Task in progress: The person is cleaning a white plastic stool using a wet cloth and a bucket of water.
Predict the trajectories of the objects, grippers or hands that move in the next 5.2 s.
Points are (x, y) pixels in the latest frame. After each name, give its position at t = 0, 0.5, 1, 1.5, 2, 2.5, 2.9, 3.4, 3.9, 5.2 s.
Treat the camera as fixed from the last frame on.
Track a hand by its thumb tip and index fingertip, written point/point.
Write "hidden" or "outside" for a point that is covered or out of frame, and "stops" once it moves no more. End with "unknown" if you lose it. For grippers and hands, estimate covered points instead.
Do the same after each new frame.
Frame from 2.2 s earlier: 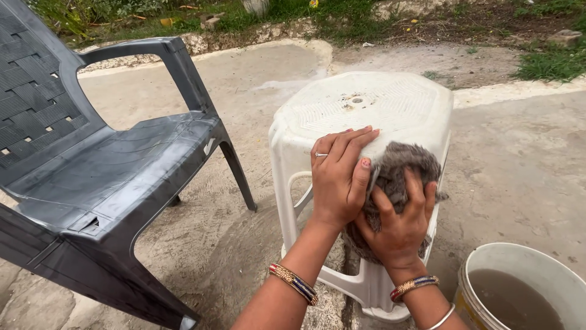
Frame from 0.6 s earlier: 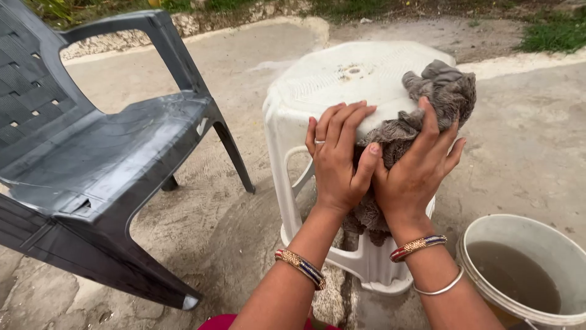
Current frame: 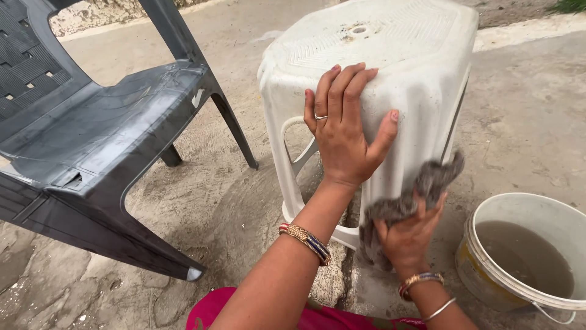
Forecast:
grey cleaning cloth: (410, 202) (409, 236) (410, 186) (392, 240) (423, 185) (422, 203) (433, 246) (451, 194) (417, 252) (430, 253)
white plastic stool: (366, 115) (385, 116) (390, 113) (397, 116) (387, 115) (382, 115) (378, 120) (369, 118) (367, 124) (363, 125)
left hand: (395, 115)/(371, 73) (390, 109)/(371, 74) (392, 109)/(375, 71) (397, 110)/(380, 70) (388, 187)/(381, 173) (384, 198)/(391, 197) (393, 201)/(383, 203) (379, 200)/(376, 200) (380, 201)/(374, 203) (380, 237)/(372, 216)
right hand: (368, 212)/(417, 191) (377, 255)/(395, 265) (381, 195)/(397, 177) (383, 256)/(389, 252) (396, 203)/(402, 184) (397, 216)/(408, 190) (407, 252)/(415, 231) (413, 197)/(449, 170) (406, 257)/(414, 257) (403, 262)/(437, 243)

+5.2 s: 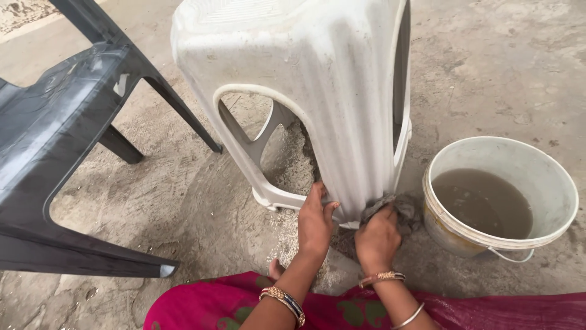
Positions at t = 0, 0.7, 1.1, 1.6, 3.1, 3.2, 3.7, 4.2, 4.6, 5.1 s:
grey cleaning cloth: (389, 210) (377, 221) (366, 219) (370, 220) (373, 221) (372, 224) (375, 215) stops
right hand: (365, 224)/(395, 199) (357, 237)/(374, 212) (364, 227)/(380, 204) (374, 230)/(397, 200) (360, 238)/(352, 223) (368, 239)/(381, 217) (378, 228)/(394, 200) (380, 233)/(396, 199) (378, 230)/(400, 186) (378, 227)/(399, 186)

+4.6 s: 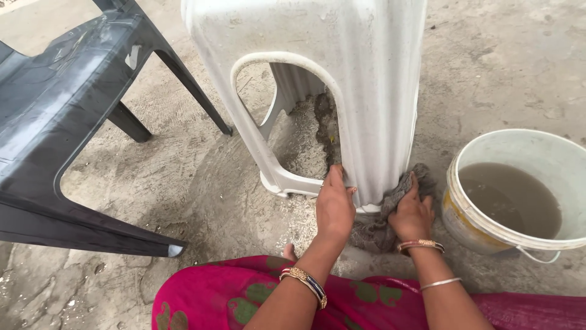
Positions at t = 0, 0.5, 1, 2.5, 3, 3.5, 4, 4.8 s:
grey cleaning cloth: (388, 206) (388, 204) (388, 203) (383, 209) (388, 213) (387, 207) (373, 218) (385, 210)
right hand: (393, 217)/(418, 173) (393, 214)/(418, 173) (391, 214)/(418, 173) (363, 228)/(362, 214) (402, 206)/(418, 184) (393, 212)/(412, 186) (382, 216)/(396, 203) (395, 205)/(410, 181)

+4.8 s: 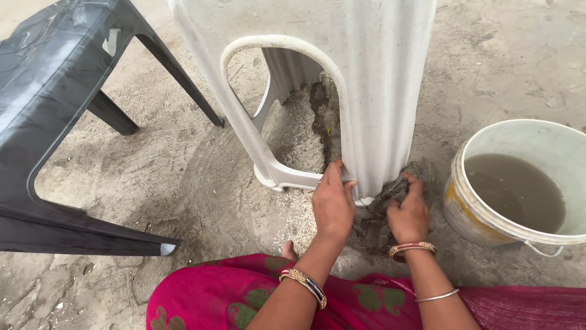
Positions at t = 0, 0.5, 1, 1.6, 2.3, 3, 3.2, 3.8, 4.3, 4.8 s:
grey cleaning cloth: (383, 206) (384, 206) (381, 206) (375, 213) (373, 207) (374, 198) (372, 206) (373, 191) (372, 200) (379, 181)
left hand: (351, 182)/(340, 163) (350, 179)/(339, 163) (351, 181)/(341, 163) (348, 181)/(339, 163) (347, 178)/(338, 161) (349, 179)/(338, 161) (346, 179)/(338, 162) (346, 180)/(338, 161) (348, 180)/(338, 161) (338, 186)/(340, 165)
right hand: (393, 200)/(409, 175) (398, 192)/(409, 167) (378, 213)/(394, 190) (388, 203)/(398, 181) (383, 208)/(397, 186) (382, 200)/(396, 178) (381, 203)/(392, 183) (382, 195)/(395, 171) (381, 202)/(395, 180) (386, 189)/(401, 159)

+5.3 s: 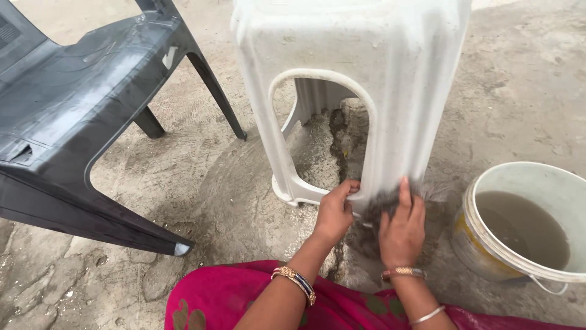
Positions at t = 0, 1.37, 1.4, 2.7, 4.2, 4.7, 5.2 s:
grey cleaning cloth: (383, 209) (466, 107) (466, 101) (373, 125) (424, 178) (403, 200) (390, 206)
white plastic stool: (348, 82) (391, 66) (391, 66) (400, 68) (398, 59) (405, 63) (401, 63)
left hand: (347, 204)/(357, 186) (344, 171)/(282, 146) (345, 171)/(282, 147) (357, 180)/(295, 150) (358, 170)/(308, 146) (363, 171)/(304, 144) (363, 173)/(303, 146)
right hand: (385, 213)/(406, 179) (415, 134)/(450, 81) (414, 132)/(449, 76) (374, 145)/(345, 116) (406, 198)/(416, 162) (421, 208)/(418, 169) (409, 202)/(403, 172)

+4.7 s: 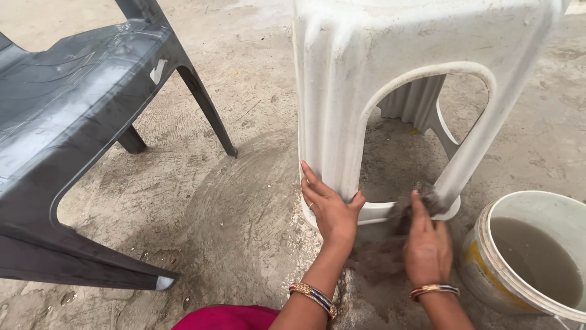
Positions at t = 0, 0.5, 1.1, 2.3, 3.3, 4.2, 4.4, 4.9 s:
grey cleaning cloth: (403, 225) (389, 230) (410, 220) (407, 228) (361, 228) (343, 206) (340, 217) (331, 226)
white plastic stool: (407, 82) (403, 82) (406, 81) (398, 89) (395, 87) (375, 103) stops
left hand: (362, 194)/(298, 165) (361, 197)/(298, 167) (361, 199)/(299, 168) (361, 201)/(299, 169) (361, 203)/(299, 167) (303, 194)/(308, 181) (302, 198)/(309, 180) (307, 228)/(304, 210)
right hand: (421, 233)/(418, 192) (409, 227)/(402, 194) (411, 238)/(427, 204) (410, 228)/(452, 209) (354, 231)/(366, 223) (329, 237)/(320, 207) (328, 248)/(324, 218) (336, 260)/(322, 233)

